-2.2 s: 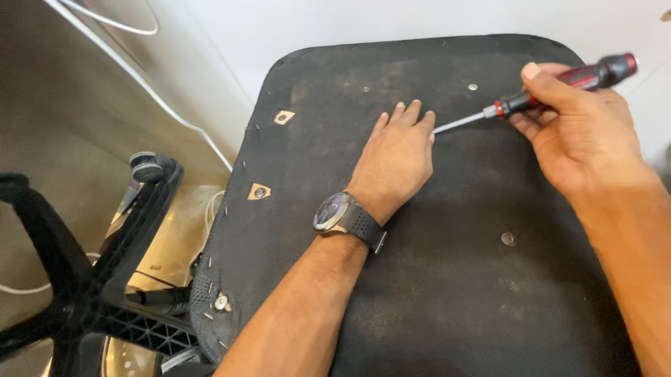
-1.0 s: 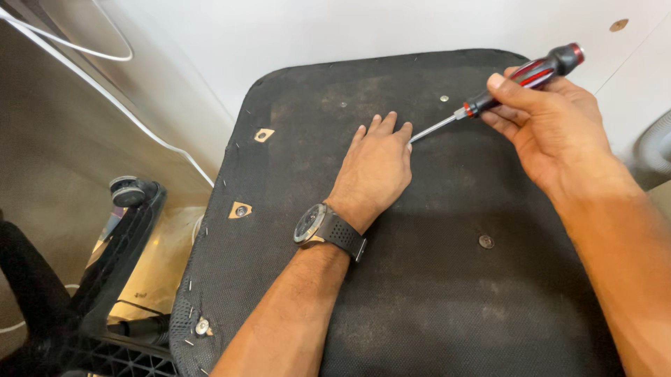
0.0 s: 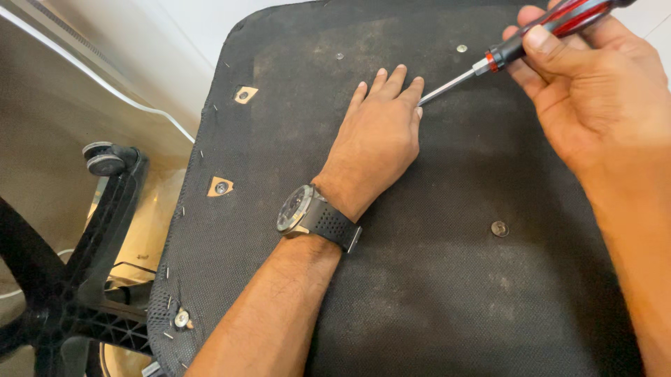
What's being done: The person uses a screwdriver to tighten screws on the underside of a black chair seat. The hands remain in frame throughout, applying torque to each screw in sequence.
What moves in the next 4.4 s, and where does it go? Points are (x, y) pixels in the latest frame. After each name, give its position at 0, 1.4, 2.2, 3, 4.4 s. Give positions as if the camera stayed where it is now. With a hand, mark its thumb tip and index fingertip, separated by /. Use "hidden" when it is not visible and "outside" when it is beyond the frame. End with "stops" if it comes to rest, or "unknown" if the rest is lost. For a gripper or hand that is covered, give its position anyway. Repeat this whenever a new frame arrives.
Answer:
red and black screwdriver: (520, 44) (537, 52) (519, 52) (525, 49) (525, 65)
right hand: (540, 33)/(555, 12) (545, 34)/(560, 24) (529, 49)/(546, 24) (534, 37)/(546, 25) (528, 40)/(545, 25)

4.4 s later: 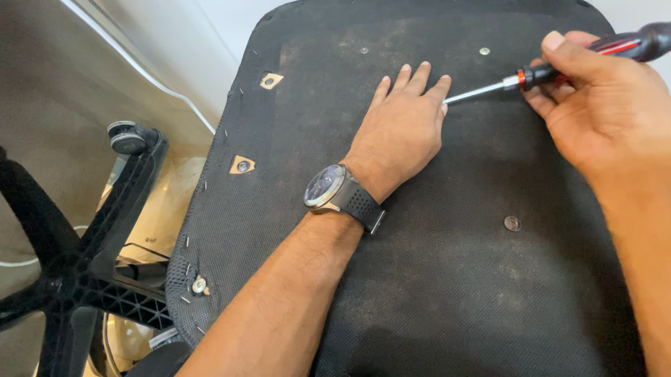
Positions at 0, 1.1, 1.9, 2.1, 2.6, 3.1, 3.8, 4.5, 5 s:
red and black screwdriver: (549, 71) (548, 63) (556, 57) (561, 70) (552, 54) (555, 69) (555, 63) (548, 62) (542, 71)
right hand: (555, 47)/(572, 34) (559, 53)/(575, 33) (570, 51)/(586, 31) (571, 50)/(592, 32) (571, 55)/(576, 30) (573, 39)/(581, 35) (579, 40)/(583, 32) (574, 43)/(575, 37) (570, 56)/(573, 41)

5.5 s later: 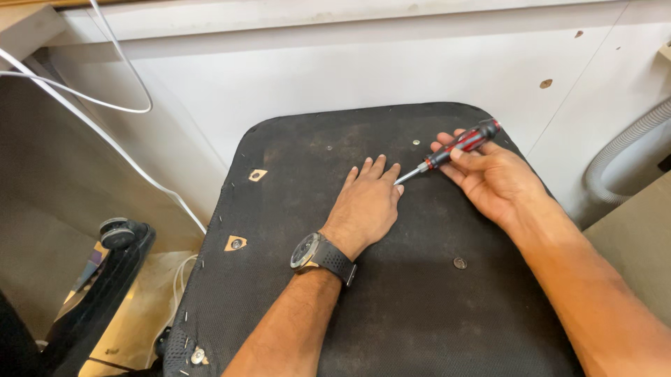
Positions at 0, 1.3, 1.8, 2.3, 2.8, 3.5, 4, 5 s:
right hand: (458, 147)/(458, 136) (459, 134)/(462, 129) (461, 141)/(465, 125) (456, 132)/(459, 128) (459, 140)/(463, 125) (455, 143)/(456, 131) (458, 132)/(464, 129) (453, 136)/(461, 132)

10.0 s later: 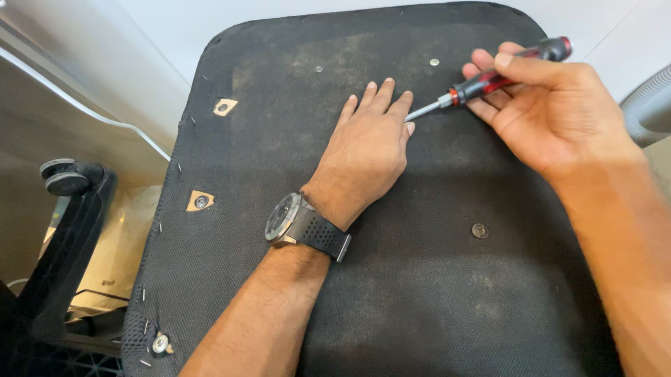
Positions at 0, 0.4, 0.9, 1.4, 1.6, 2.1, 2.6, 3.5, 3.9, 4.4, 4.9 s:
red and black screwdriver: (482, 84) (480, 78) (484, 73) (489, 84) (484, 71) (489, 85) (482, 73) (478, 73) (481, 75) (481, 83) (480, 70)

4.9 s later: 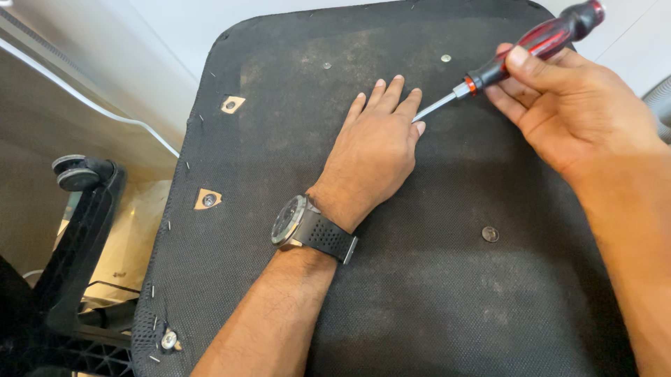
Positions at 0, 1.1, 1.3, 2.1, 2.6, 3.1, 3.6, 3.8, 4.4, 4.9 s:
red and black screwdriver: (499, 68) (503, 82) (496, 70) (499, 82) (494, 71) (504, 82) (490, 81) (495, 80) (486, 72) (502, 82)
right hand: (519, 55)/(525, 49) (516, 53)/(515, 47) (518, 57)/(519, 43) (514, 48)/(511, 49) (519, 66)/(519, 45) (519, 52)/(528, 47) (514, 63)/(518, 54) (511, 52)/(516, 50) (509, 66)/(512, 47) (514, 52)/(517, 49)

